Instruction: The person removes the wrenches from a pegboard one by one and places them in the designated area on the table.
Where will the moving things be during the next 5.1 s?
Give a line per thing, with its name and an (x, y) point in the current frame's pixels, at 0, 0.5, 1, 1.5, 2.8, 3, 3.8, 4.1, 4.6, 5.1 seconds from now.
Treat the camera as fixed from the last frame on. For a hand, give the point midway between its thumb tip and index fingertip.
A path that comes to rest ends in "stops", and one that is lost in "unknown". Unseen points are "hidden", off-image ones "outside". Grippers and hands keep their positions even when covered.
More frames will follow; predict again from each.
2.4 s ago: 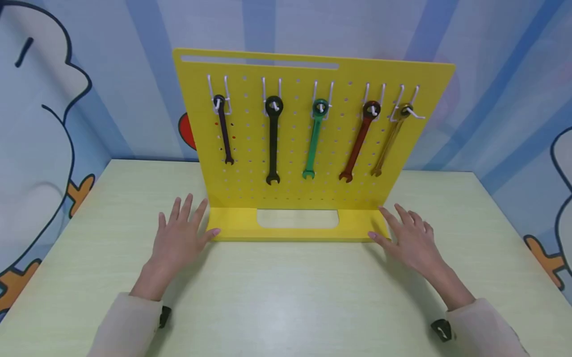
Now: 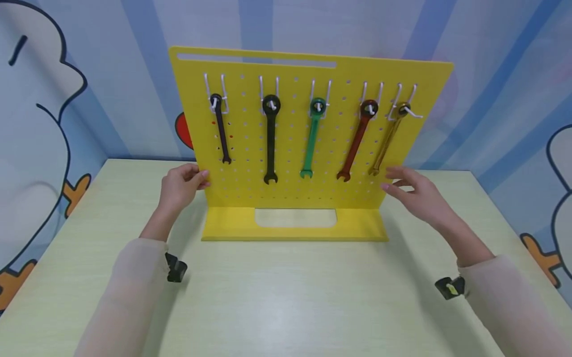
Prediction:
gold wrench: (389, 141) (389, 141) (389, 141) (387, 142) (392, 150) (395, 152) (407, 159) (410, 160) (404, 183) (382, 213)
right hand: (376, 176) (380, 155) (377, 153) (376, 152) (383, 153) (383, 154) (393, 163) (395, 164) (393, 184) (373, 211)

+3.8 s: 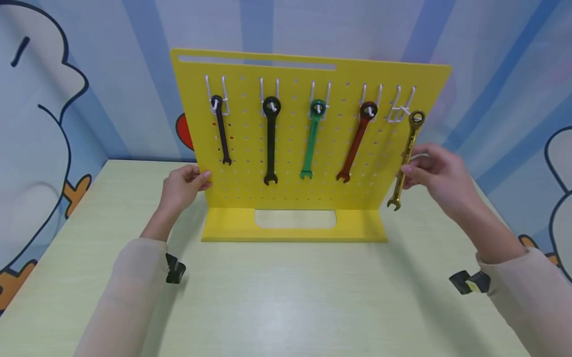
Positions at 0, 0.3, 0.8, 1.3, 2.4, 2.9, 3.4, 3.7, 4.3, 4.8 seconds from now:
gold wrench: (406, 161) (409, 162) (404, 185) (382, 214) (353, 241) (340, 246) (321, 254) (315, 258) (304, 267) (298, 271)
right hand: (393, 164) (394, 165) (392, 185) (372, 212) (347, 229) (335, 234) (318, 241) (313, 244) (303, 251) (297, 255)

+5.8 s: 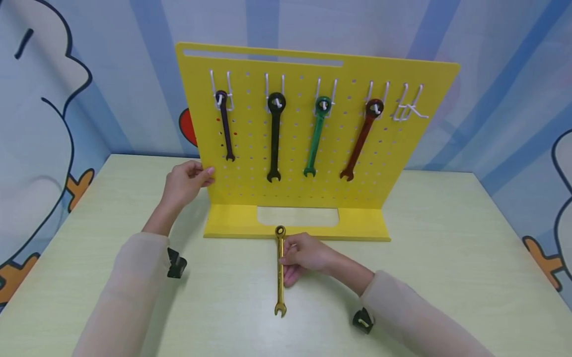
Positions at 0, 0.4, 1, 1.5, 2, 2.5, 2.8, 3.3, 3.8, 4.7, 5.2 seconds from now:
gold wrench: (281, 271) (266, 275) (246, 282) (239, 283) (227, 282) (223, 282) stops
right hand: (281, 256) (267, 259) (251, 265) (242, 265) (233, 265) (229, 265) (228, 265) (227, 265) (227, 266) (233, 261) (236, 258)

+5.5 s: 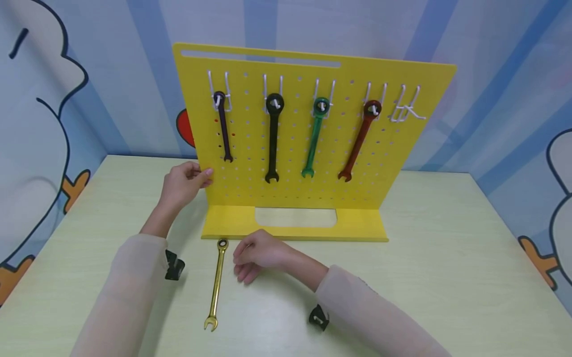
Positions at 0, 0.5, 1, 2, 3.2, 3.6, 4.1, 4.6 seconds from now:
right hand: (238, 256) (243, 251) (249, 243) (265, 233) (293, 220) (304, 215) (311, 211) (323, 200)

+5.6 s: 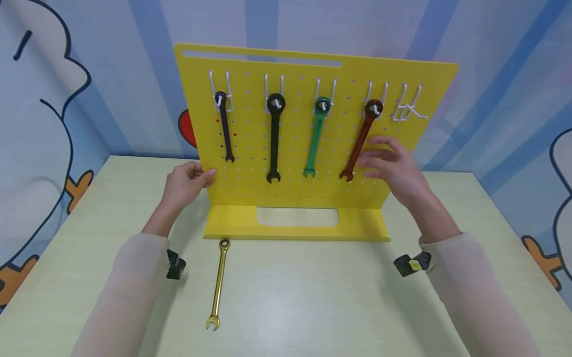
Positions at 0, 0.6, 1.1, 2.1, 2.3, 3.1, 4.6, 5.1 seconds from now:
red wrench: (360, 141) (360, 141) (362, 144) (364, 149) (365, 150) (369, 152) (370, 158) (366, 163)

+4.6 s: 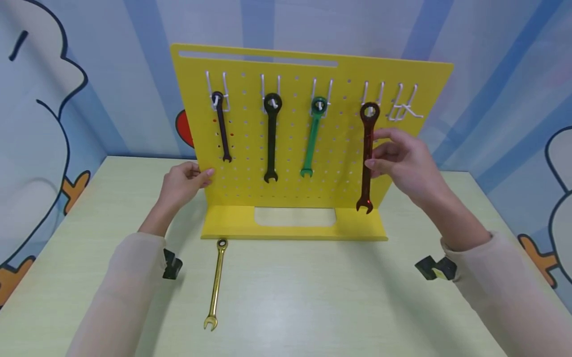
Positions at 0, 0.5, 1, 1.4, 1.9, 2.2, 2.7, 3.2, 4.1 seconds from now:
red wrench: (367, 158) (362, 162) (346, 190) (332, 215) (317, 231) (307, 241) (294, 254) (280, 265) (260, 281)
right hand: (360, 152) (355, 158) (341, 183) (327, 204) (313, 218) (304, 226) (292, 237) (280, 247) (261, 262)

